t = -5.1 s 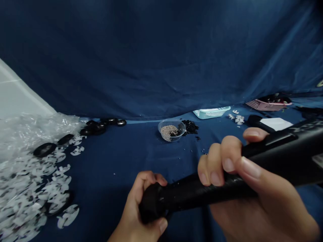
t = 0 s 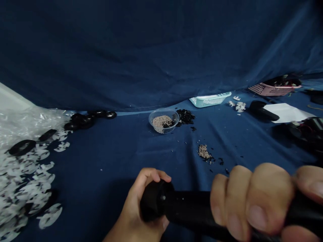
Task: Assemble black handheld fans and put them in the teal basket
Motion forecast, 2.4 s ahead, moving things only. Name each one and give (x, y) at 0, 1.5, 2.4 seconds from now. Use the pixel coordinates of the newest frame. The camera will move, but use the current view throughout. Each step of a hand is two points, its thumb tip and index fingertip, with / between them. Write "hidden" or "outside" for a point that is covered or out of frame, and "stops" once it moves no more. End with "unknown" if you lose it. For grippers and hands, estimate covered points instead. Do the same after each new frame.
black corded electric screwdriver: (247, 215) (206, 129) (193, 127)
black handheld fan body: (153, 207) (160, 219) (157, 216)
left hand: (171, 221)/(160, 184) (168, 213)/(172, 180) (159, 210)/(167, 181)

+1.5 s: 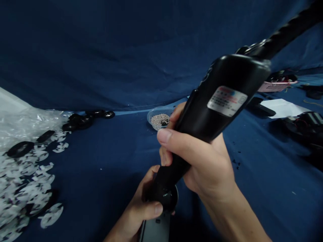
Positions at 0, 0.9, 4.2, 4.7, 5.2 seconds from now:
black corded electric screwdriver: (202, 124) (180, 122) (237, 141) stops
black handheld fan body: (159, 214) (157, 211) hidden (184, 193) (183, 189)
left hand: (166, 208)/(170, 176) (157, 204)/(165, 177) unknown
right hand: (156, 133)/(171, 123) (220, 95)/(171, 94) (223, 161)/(221, 171) unknown

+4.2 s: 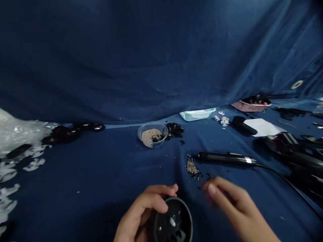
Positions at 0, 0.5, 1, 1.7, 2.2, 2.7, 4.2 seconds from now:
black corded electric screwdriver: (226, 159) (226, 159) (226, 159) (226, 159) (226, 159) (226, 159) (261, 170)
black handheld fan body: hidden (161, 222) (162, 219) (162, 217) (192, 204) (180, 218) (178, 218)

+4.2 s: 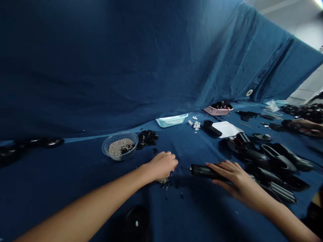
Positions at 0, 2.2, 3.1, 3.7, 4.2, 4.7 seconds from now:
black corded electric screwdriver: (220, 174) (217, 224) (233, 219) (197, 194) (188, 192) (243, 197)
left hand: (179, 171)/(179, 165) outside unknown
right hand: (215, 180)/(206, 163) (281, 214)/(234, 170) (311, 231)/(234, 151) (254, 182)/(221, 147) (235, 179)/(214, 159) (307, 194)/(250, 160)

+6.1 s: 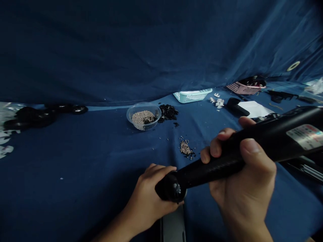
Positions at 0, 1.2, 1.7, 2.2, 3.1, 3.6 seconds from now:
black corded electric screwdriver: (250, 151) hidden hidden (247, 212) hidden hidden
black handheld fan body: (173, 208) hidden outside outside hidden hidden
left hand: (178, 200)/(178, 171) outside/(138, 215) outside/(140, 216) outside/(141, 209) outside/(154, 199) outside/(160, 200)

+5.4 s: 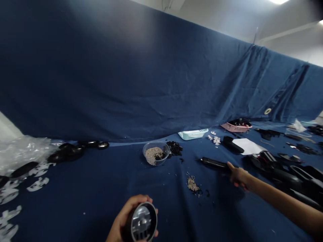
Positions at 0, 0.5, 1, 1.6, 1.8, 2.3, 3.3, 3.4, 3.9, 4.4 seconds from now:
black handheld fan body: (141, 225) hidden hidden hidden hidden outside (141, 232) (144, 231) (146, 231) (144, 230)
white plastic disc insert: (38, 184) (38, 184) (54, 187) (106, 182) (140, 185) (167, 213) (159, 208) (164, 201) (160, 205) (160, 212)

